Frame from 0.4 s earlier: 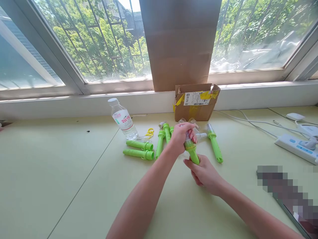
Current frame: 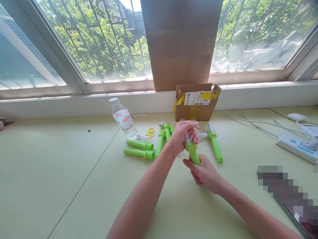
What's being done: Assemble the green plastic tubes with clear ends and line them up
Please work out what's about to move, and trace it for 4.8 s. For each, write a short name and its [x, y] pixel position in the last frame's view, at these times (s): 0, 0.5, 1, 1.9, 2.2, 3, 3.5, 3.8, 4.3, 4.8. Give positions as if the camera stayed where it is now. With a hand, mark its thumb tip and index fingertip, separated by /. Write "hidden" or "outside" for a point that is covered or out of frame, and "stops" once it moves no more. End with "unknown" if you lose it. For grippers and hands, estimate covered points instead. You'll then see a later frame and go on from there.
green plastic tube: [195, 157] [204, 147] [230, 141] [221, 144] stops
clear plastic end cap: [187, 136] [196, 123] [222, 121] [212, 128] stops
green plastic tube: [172, 131] [172, 131] [172, 131] [172, 131] [172, 131] hidden hidden hidden [176, 148] [174, 145]
small clear bottle with white cap: [202, 135] [202, 135] [202, 135] [202, 138] [201, 138] [197, 140] stops
left hand: [200, 123]/[190, 135] [192, 116]/[189, 121] [198, 140]/[197, 135] [197, 144]/[198, 140] [199, 145]/[198, 140] [182, 131]/[182, 129] [187, 135]/[186, 138] [185, 136]/[185, 137] [183, 132]/[186, 131] [172, 128]/[177, 129]
right hand: [184, 161]/[195, 167] [199, 151]/[202, 143] [226, 143]/[231, 134] [220, 142]/[222, 138] [220, 141]/[223, 138] [221, 140]/[223, 138] [220, 140]/[222, 137] [220, 140]/[222, 137] [220, 141]/[221, 137] [212, 144]/[213, 137]

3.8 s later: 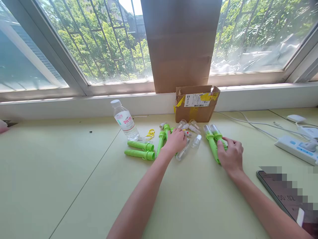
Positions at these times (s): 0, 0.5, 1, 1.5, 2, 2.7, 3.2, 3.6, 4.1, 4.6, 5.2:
green plastic tube: hidden [176, 149] [174, 145] [176, 150] [176, 147] [180, 133] [199, 146] [203, 147] [198, 148] [196, 148] [196, 148]
left hand: [185, 137]/[185, 138] [183, 133]/[186, 132] [172, 129]/[177, 130] [177, 135]/[171, 135] [173, 133]/[172, 134] [183, 133]/[178, 135] [202, 147]/[191, 150] [188, 136]/[191, 136] [183, 129]/[184, 129] [185, 136]/[187, 131] [183, 139]/[187, 138]
right hand: [219, 141]/[221, 138] [219, 142]/[221, 138] [211, 145]/[212, 138] [194, 157]/[190, 149] [195, 157]/[192, 148] [195, 157]/[193, 146] [196, 159]/[201, 140] [201, 155]/[196, 149] [200, 156]/[193, 148] [200, 157]/[190, 149] [201, 157]/[189, 150]

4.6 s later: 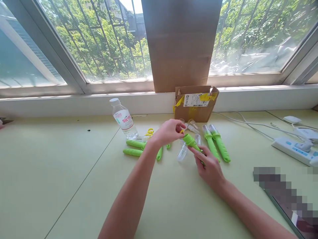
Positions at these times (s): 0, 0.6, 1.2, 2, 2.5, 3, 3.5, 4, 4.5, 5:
yellow plastic ring: [183, 132] [184, 135] [188, 136] [192, 134] [192, 134] [193, 134] [191, 135] [189, 137] stops
left hand: [185, 136]/[187, 130] [183, 138]/[186, 138] [187, 140]/[188, 138] [196, 140]/[195, 135] [197, 141]/[195, 135] [196, 139]/[194, 136] [194, 138]/[190, 136] [193, 140]/[188, 137] stops
right hand: [199, 156]/[189, 148] [200, 157]/[188, 149] [200, 156]/[190, 148] [196, 153]/[199, 141] [197, 153]/[197, 144] [198, 151]/[197, 144] [196, 153]/[195, 146] [195, 155]/[193, 146] [197, 153]/[193, 148] [196, 152]/[192, 154]

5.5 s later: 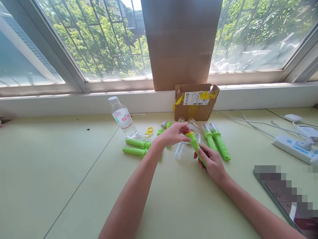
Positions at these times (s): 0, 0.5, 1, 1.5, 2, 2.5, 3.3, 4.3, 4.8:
green plastic tube: [198, 149] [198, 149] [201, 149] [202, 152] stops
left hand: [194, 141]/[191, 135] [196, 140]/[190, 136] [200, 138]/[194, 135] [197, 139]/[193, 135] [198, 140]/[194, 136] [199, 144]/[196, 135] [198, 142]/[197, 135] [199, 144]/[194, 137] [198, 145]/[195, 138]
right hand: [198, 149]/[193, 149] [198, 150]/[194, 147] [197, 149]/[198, 148] [198, 149]/[198, 150] [198, 150]/[199, 147] [200, 148]/[196, 150] [200, 147]/[199, 149] [199, 148]/[197, 151] [196, 151]/[199, 153]

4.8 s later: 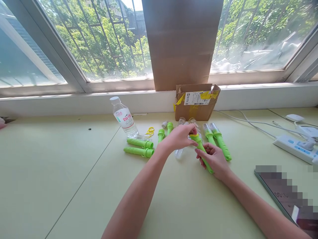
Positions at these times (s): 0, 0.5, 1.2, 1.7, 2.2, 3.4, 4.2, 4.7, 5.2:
right hand: [196, 151]/[200, 152] [199, 147]/[200, 154] [198, 149]/[200, 154] [201, 147]/[199, 149] [201, 145]/[197, 150] [198, 149]/[198, 149] stops

